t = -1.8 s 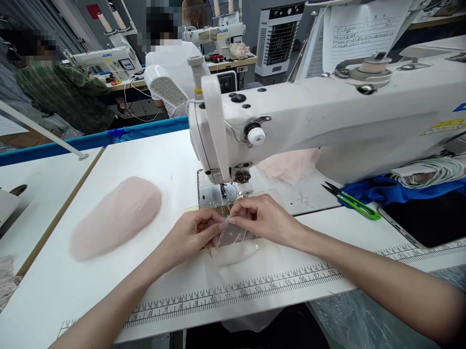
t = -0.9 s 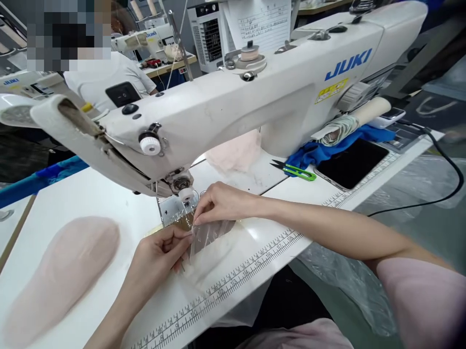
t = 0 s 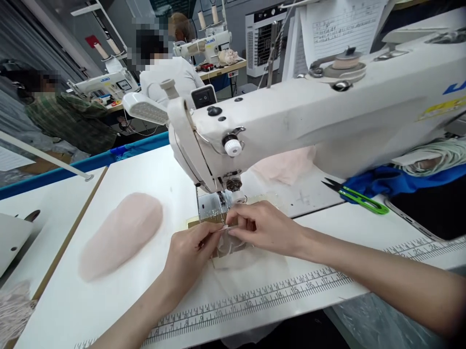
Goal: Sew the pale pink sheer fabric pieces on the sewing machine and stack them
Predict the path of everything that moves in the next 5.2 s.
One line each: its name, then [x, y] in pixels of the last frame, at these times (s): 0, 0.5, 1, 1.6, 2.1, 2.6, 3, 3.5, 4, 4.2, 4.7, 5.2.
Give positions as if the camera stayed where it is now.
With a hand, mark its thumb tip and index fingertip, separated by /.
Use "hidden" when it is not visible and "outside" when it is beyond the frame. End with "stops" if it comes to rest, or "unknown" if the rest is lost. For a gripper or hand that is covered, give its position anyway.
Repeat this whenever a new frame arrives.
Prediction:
pale pink sheer fabric piece: [237, 260] [234, 256] [230, 255] [229, 256] [227, 259] [236, 249] [241, 246] [238, 241] [238, 237] [238, 236] [238, 235] [236, 231]
left hand: [218, 231]/[222, 234] [217, 231]/[221, 235] [218, 233]/[220, 235] [217, 235]/[220, 236] [221, 236]/[223, 238] [228, 234]/[225, 220] [229, 237]/[235, 227] [223, 225]/[230, 213] [223, 222]/[229, 211] [222, 223]/[229, 210] stops
right hand: [232, 230]/[227, 227] [231, 228]/[226, 232] [233, 231]/[223, 232] [231, 227]/[220, 232] [240, 242]/[236, 247] [234, 218]/[230, 222] [234, 209]/[232, 212] [233, 211]/[232, 205] [232, 208]/[239, 209] [233, 208]/[238, 208] [234, 207]/[239, 207] [234, 205]/[237, 203]

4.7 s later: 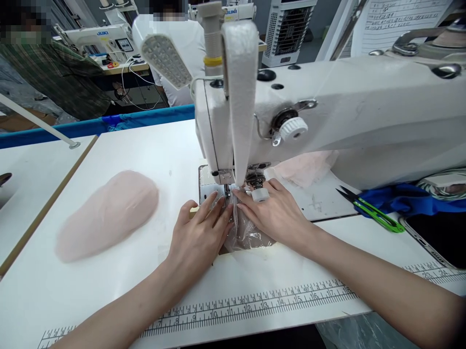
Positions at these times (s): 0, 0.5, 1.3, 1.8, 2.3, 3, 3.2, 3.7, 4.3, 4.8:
pale pink sheer fabric piece: [242, 234] [241, 229] [241, 208] [240, 203] [239, 206] [239, 212] [235, 209] [236, 208] [233, 204] [237, 213]
left hand: [229, 218]/[236, 205] [228, 216]/[236, 202] [225, 212]/[233, 215] [225, 205]/[231, 211] [227, 206]/[233, 211] [230, 230]/[240, 220] [229, 232]/[239, 219] [228, 227]/[239, 218] [222, 209]/[233, 202] [226, 222]/[235, 211]
right hand: [241, 203]/[245, 203] [241, 200]/[243, 198] [243, 222]/[246, 218] [240, 204]/[245, 204] [241, 202]/[243, 201] [246, 219]/[250, 227] [250, 218]/[247, 229] [250, 217]/[245, 226] [245, 203]/[238, 207] [240, 212]/[234, 206]

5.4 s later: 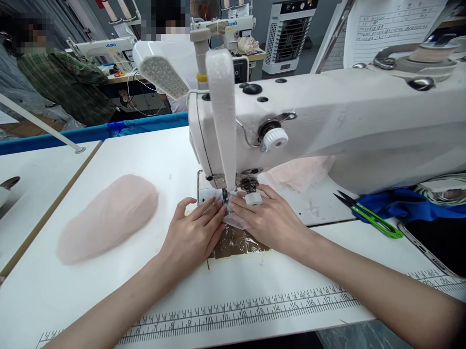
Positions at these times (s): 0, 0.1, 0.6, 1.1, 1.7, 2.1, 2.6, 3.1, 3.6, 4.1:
pale pink sheer fabric piece: [231, 213] [231, 213] [230, 212] [220, 221] [221, 208] [219, 204] [219, 205] [218, 205] [216, 202] [217, 199]
left hand: [223, 220]/[230, 209] [223, 219]/[231, 208] [224, 219]/[230, 206] [207, 208]/[209, 195] [220, 220]/[226, 208] [223, 220]/[229, 207] [232, 231]/[228, 206] [233, 231]/[230, 205] [230, 232]/[230, 206] [223, 227]/[229, 214]
right hand: [237, 211]/[232, 206] [237, 210]/[233, 206] [238, 209]/[232, 208] [239, 212]/[240, 206] [247, 216]/[231, 215] [247, 213]/[232, 216] [247, 209]/[233, 203] [247, 210]/[233, 204] [248, 210]/[235, 205] [236, 215]/[231, 218]

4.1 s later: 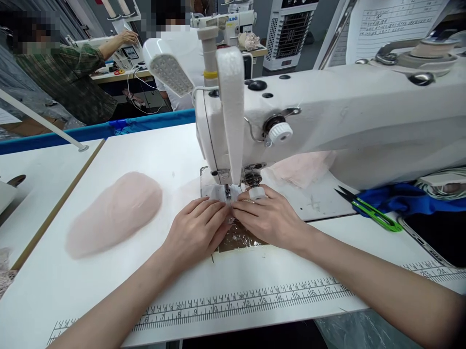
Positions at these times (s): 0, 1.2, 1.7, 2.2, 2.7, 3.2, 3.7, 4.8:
pale pink sheer fabric piece: [220, 195] [220, 193] [219, 194] [219, 195] [217, 192] [212, 187] [204, 179] [96, 307]
left hand: [227, 222]/[232, 209] [226, 222]/[233, 207] [227, 225]/[235, 213] [229, 231]/[233, 216] [229, 224]/[232, 207] [231, 218]/[229, 199] [210, 202]/[216, 192] [30, 270]/[67, 277]
right hand: [239, 209]/[234, 213] [242, 209]/[233, 212] [239, 210]/[233, 209] [246, 212]/[233, 210] [246, 204]/[232, 203] [246, 202]/[234, 200] [252, 200]/[238, 198] [94, 264]/[108, 271]

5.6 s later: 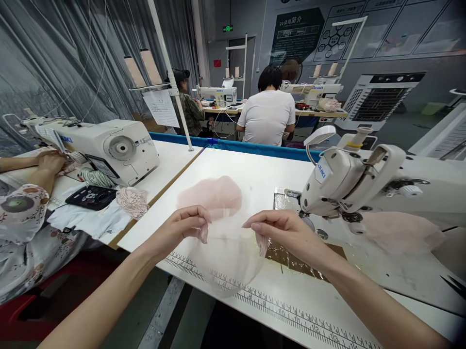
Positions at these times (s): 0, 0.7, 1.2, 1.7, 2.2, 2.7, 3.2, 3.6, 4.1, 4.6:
pale pink sheer fabric piece: [229, 252] [219, 194] [216, 197] [215, 196] [227, 199] stops
pale pink sheer fabric piece: hidden hidden hidden hidden hidden [381, 227] [360, 249] [345, 279] [337, 291] [329, 291]
left hand: [206, 218]/[209, 225] [223, 172]/[224, 175] [207, 179]/[209, 175] [209, 179]/[209, 171] unknown
right hand: [251, 224]/[243, 229] [243, 189]/[241, 184] [237, 186]/[236, 183] [249, 192]/[243, 182] [369, 254]/[349, 246] [375, 219]/[373, 223] [358, 258]/[350, 264] [351, 263]/[380, 295] [333, 256]/[370, 291] [348, 250]/[371, 282]

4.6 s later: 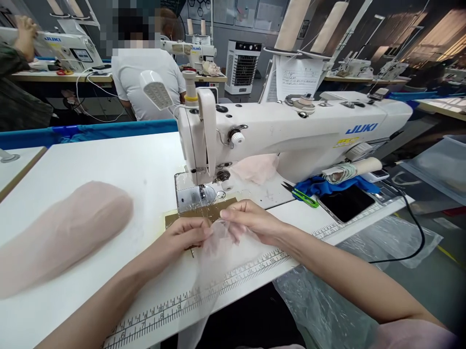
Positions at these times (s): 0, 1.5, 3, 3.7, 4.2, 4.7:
pale pink sheer fabric piece: [213, 264] [214, 240] [216, 241] [217, 241] [218, 238] [215, 241]
left hand: [214, 229]/[203, 251] [200, 216]/[205, 219] [204, 216]/[208, 220] [205, 217]/[207, 219] [206, 219]/[211, 210] [211, 225]/[211, 225]
right hand: [218, 214]/[242, 227] [210, 212]/[211, 214] [212, 213]/[209, 215] [215, 218]/[211, 219] [221, 219]/[213, 226] [225, 231]/[222, 243]

